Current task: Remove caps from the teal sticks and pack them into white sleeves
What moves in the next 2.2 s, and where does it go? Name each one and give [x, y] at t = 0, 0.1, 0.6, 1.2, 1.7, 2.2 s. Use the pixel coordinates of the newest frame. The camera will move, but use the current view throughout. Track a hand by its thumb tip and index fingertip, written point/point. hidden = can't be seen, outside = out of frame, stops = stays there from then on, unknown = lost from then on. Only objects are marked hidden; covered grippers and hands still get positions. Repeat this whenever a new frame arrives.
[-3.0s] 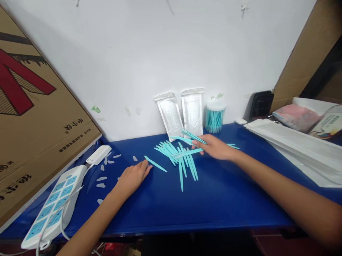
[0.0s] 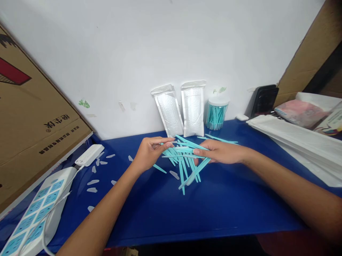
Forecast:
bunch of teal sticks: [192, 154] [193, 154] [193, 154] [193, 157] [192, 155] [195, 147]
left hand: [173, 145]/[175, 140] [174, 145]/[175, 140] [173, 145]/[175, 141] [178, 151]/[181, 149] [172, 139]/[173, 144] [177, 180]/[176, 174]
right hand: [194, 152]/[197, 166] [194, 152]/[197, 166] [195, 153]/[196, 167] [193, 161]/[195, 172] [193, 152]/[195, 166] [199, 147]/[202, 161]

